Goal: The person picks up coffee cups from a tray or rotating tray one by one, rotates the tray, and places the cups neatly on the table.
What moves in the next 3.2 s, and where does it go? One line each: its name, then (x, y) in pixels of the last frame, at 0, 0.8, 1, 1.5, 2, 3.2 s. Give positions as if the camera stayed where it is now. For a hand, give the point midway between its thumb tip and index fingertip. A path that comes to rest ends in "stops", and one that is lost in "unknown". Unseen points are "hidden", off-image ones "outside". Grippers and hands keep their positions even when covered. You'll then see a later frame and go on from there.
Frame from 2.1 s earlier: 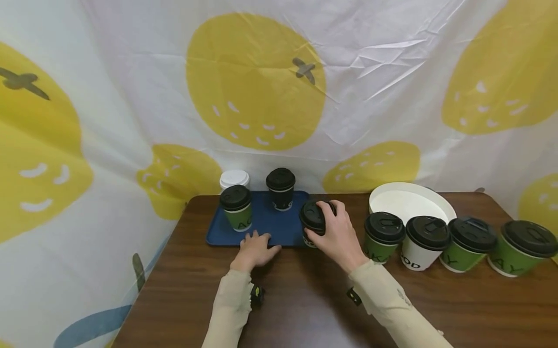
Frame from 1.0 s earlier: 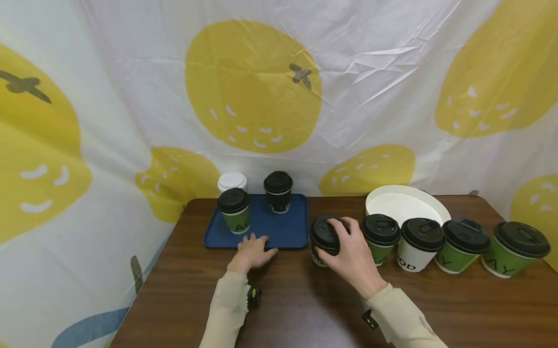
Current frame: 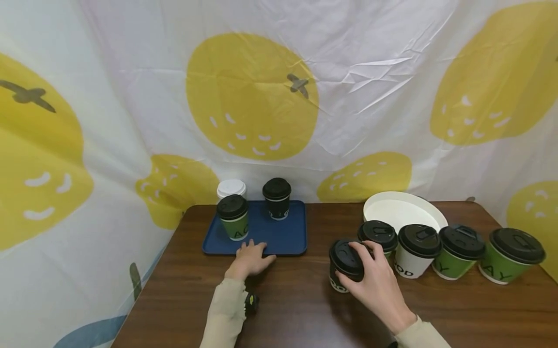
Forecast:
black coffee cup with black lid: (344, 265) (366, 280) (373, 283) (394, 285) (410, 285) (513, 295)
right hand: (335, 253) (354, 266) (361, 268) (380, 269) (396, 270) (502, 274)

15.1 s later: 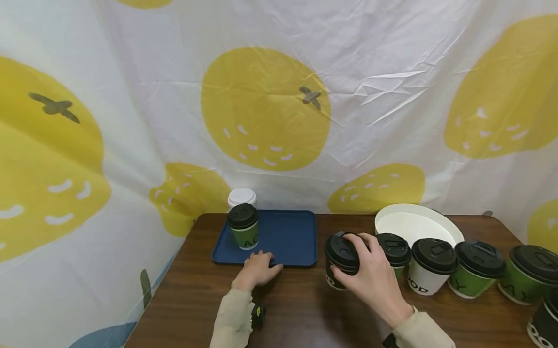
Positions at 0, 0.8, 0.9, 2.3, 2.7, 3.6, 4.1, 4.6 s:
black coffee cup with black lid: (342, 260) (373, 270) (378, 275) (457, 299) (481, 304) (494, 310) stops
right hand: (330, 246) (358, 254) (364, 257) (438, 277) (460, 283) (478, 290) (479, 292) (484, 294)

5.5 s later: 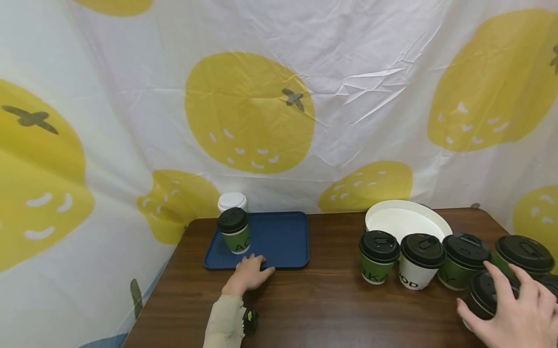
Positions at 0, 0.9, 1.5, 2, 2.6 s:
right hand: (453, 269) (320, 250) (287, 240) (268, 232) unknown

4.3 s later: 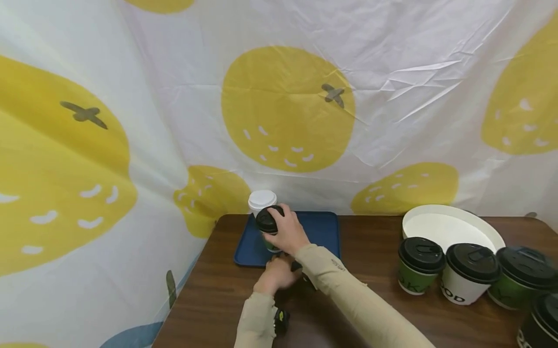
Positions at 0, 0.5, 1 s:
green coffee cup with black lid: (270, 228) (284, 226) hidden
right hand: (262, 218) (275, 215) unknown

